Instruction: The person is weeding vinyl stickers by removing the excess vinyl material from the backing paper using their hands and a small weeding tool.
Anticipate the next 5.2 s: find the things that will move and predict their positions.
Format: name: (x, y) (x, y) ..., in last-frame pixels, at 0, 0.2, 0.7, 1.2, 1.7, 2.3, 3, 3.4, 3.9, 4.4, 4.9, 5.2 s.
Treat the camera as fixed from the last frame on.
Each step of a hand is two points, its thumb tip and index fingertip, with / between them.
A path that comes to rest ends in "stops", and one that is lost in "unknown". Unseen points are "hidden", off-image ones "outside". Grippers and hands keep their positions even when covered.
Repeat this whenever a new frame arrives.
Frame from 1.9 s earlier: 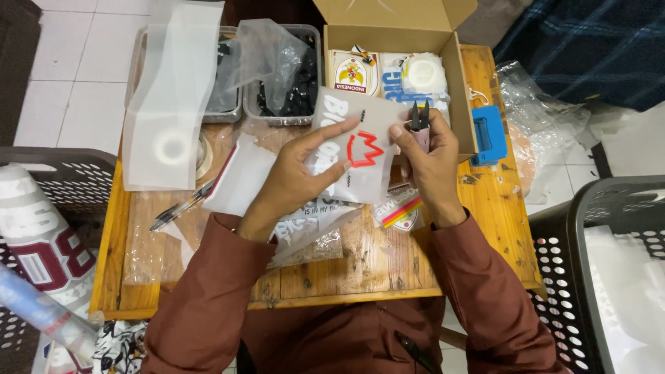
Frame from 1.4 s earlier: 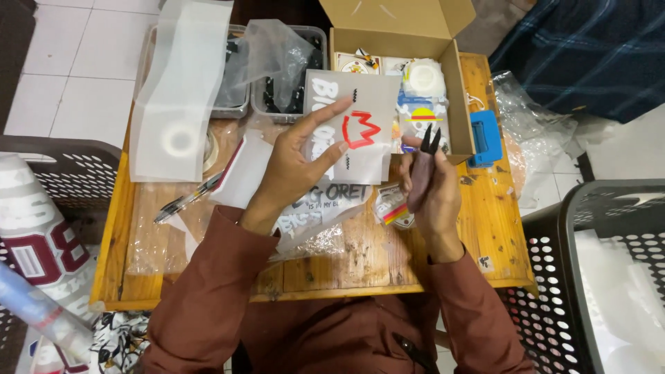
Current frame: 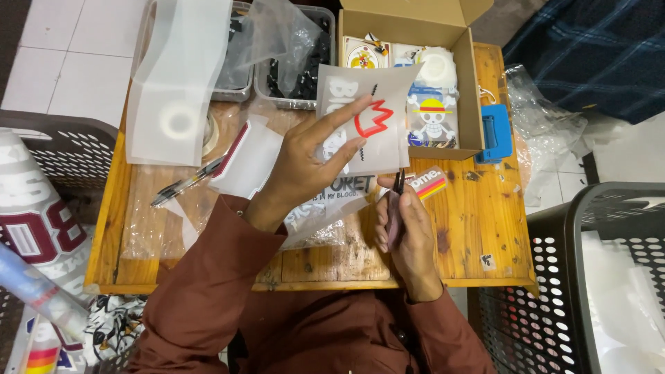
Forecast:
translucent sticker sheet with red crown: (365, 121) (365, 120) (365, 120) (375, 131) (378, 135) (378, 130) (372, 125) (373, 129) stops
pink-handled thread snips: (395, 208) (394, 207) (393, 212) (395, 208) (398, 207) (460, 187) (435, 111) (434, 114) stops
left hand: (364, 143)/(370, 99) (366, 144)/(370, 96) (366, 145)/(366, 95) (371, 155)/(380, 110) (377, 168)/(382, 112) (376, 162)/(374, 102) (337, 124)/(328, 84) (343, 121)/(346, 100) stops
right hand: (408, 197)/(380, 181) (409, 196)/(379, 181) (408, 201)/(378, 186) (409, 199)/(383, 183) (410, 200)/(388, 180) (454, 172)/(441, 179) (389, 122)/(410, 93) (388, 127)/(406, 116) (391, 122)/(407, 117) stops

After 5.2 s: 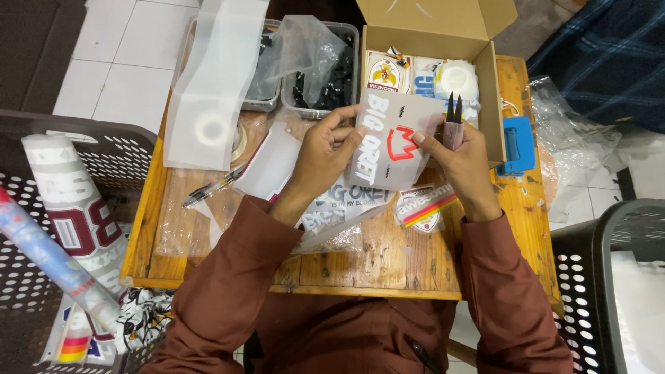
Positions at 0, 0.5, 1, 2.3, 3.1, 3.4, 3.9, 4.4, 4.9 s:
translucent sticker sheet with red crown: (396, 141) (396, 143) (396, 146) (404, 139) (406, 137) (407, 129) (409, 129) (410, 128) (407, 138)
pink-handled thread snips: (453, 127) (452, 127) (452, 129) (460, 126) (464, 123) (466, 116) (468, 118) (468, 118) (463, 124)
left hand: (364, 132)/(368, 109) (366, 136)/(368, 110) (360, 127)/(364, 107) (362, 151)/(369, 103) (351, 372)/(431, 373) outside (370, 306)/(402, 305) (440, 359)/(457, 343) (375, 119)/(360, 91)
right hand: (414, 130)/(429, 132) (415, 126)/(431, 138) (412, 130)/(428, 140) (425, 123)/(438, 134) (425, 121)/(436, 125) (431, 116)/(441, 117) (434, 118)/(439, 113) (434, 118)/(440, 113) (425, 121)/(440, 128)

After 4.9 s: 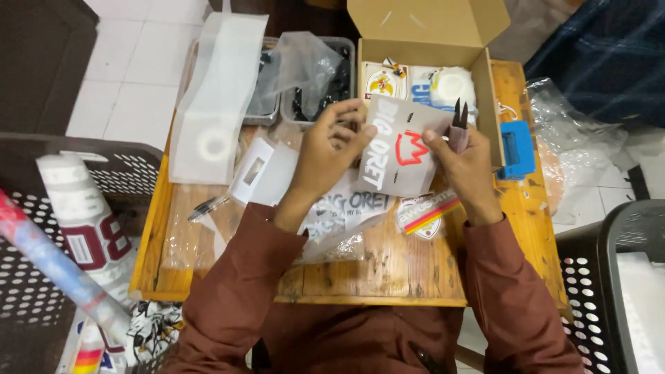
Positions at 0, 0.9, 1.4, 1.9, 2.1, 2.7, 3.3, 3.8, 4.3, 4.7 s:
left hand: (370, 129)/(356, 102) (370, 139)/(364, 115) (369, 140)/(365, 116) (370, 140)/(365, 115) (370, 139)/(365, 115) (369, 146)/(366, 109) stops

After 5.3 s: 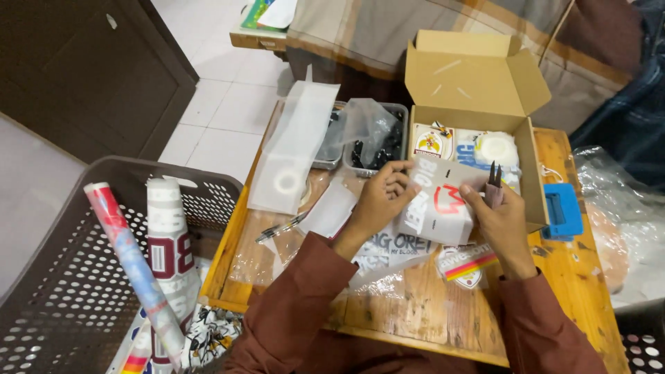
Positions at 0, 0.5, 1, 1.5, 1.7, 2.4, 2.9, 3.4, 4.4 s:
translucent sticker sheet with red crown: (442, 199) (441, 201) (437, 204) (436, 201) (436, 200) (433, 197) (430, 194) (429, 192) (420, 182)
pink-handled thread snips: (494, 190) (489, 191) (484, 193) (483, 194) (482, 193) (484, 193) (482, 192) (480, 194) (477, 196)
left hand: (417, 189)/(412, 163) (429, 202)/(436, 180) (430, 209)/(442, 186) (429, 208)/(442, 183) (428, 207)/(441, 182) (426, 210)/(439, 178) (424, 206)/(436, 174) (422, 204)/(434, 171) (418, 197)/(426, 161)
right hand: (458, 186)/(471, 200) (454, 188)/(463, 196) (450, 192)/(455, 193) (448, 193)/(454, 194) (448, 194)/(455, 200) (451, 193)/(458, 196) (452, 196)/(458, 190) (451, 196)/(456, 190) (449, 196)/(451, 190)

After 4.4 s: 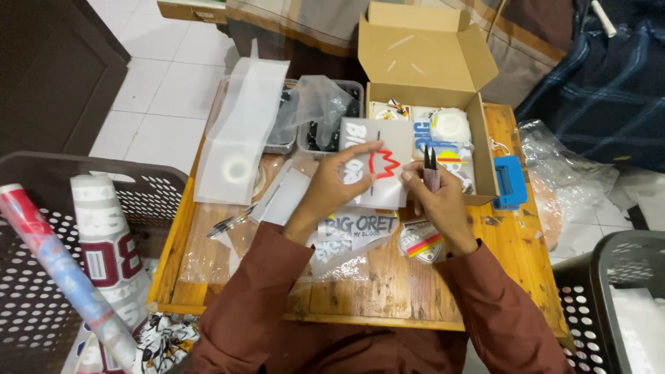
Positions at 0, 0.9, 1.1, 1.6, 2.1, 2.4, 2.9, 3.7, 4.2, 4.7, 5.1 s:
translucent sticker sheet with red crown: (376, 163) (378, 166) (378, 166) (388, 178) (387, 179) (387, 178) (384, 177) (388, 168) (391, 170) (401, 180) (400, 176)
pink-handled thread snips: (431, 173) (429, 176) (429, 176) (443, 170) (443, 171) (444, 171) (517, 144) (434, 213) (419, 246) stops
left hand: (374, 178)/(380, 141) (376, 180)/(383, 145) (376, 181)/(383, 144) (380, 193)/(393, 159) (381, 194)/(393, 160) (380, 193)/(394, 158) (379, 190)/(393, 158) (387, 185)/(390, 147) (391, 188)/(396, 148) (399, 201)/(410, 160) (399, 199)/(408, 156)
right hand: (405, 175)/(406, 170) (402, 178)/(405, 173) (402, 178)/(405, 173) (416, 166)/(419, 166) (415, 166)/(422, 160) (416, 166)/(422, 161) (505, 126)/(561, 101) (446, 208)/(420, 202) (430, 230)/(402, 220) (433, 229)/(409, 228) (433, 228)/(411, 226)

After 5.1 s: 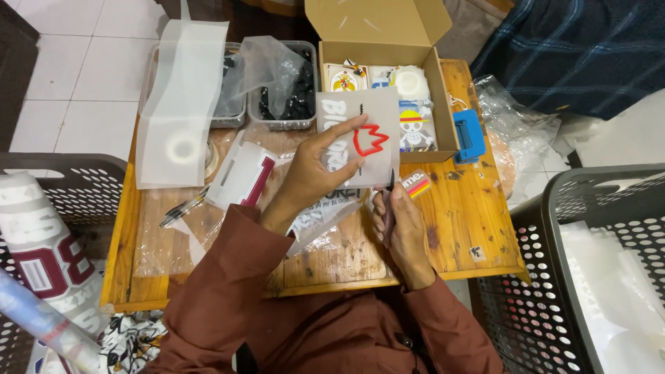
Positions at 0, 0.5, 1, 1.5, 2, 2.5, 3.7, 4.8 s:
translucent sticker sheet with red crown: (359, 138) (360, 138) (363, 144) (367, 146) (368, 148) (371, 151) (368, 149) (375, 157)
pink-handled thread snips: (389, 206) (389, 203) (389, 209) (391, 209) (392, 209) (393, 210) (404, 210) (402, 199)
left hand: (361, 163)/(366, 116) (363, 163)/(366, 117) (365, 167)/(368, 120) (367, 172)/(371, 123) (369, 173)/(373, 126) (369, 175)/(375, 128) (369, 174)/(371, 125) (375, 181)/(380, 132)
right hand: (398, 190)/(376, 191) (397, 189)/(377, 190) (397, 192)/(380, 188) (400, 191)/(385, 178) (401, 191)/(389, 174) (402, 191)/(388, 174) (413, 193)/(384, 215) (412, 192)/(389, 200)

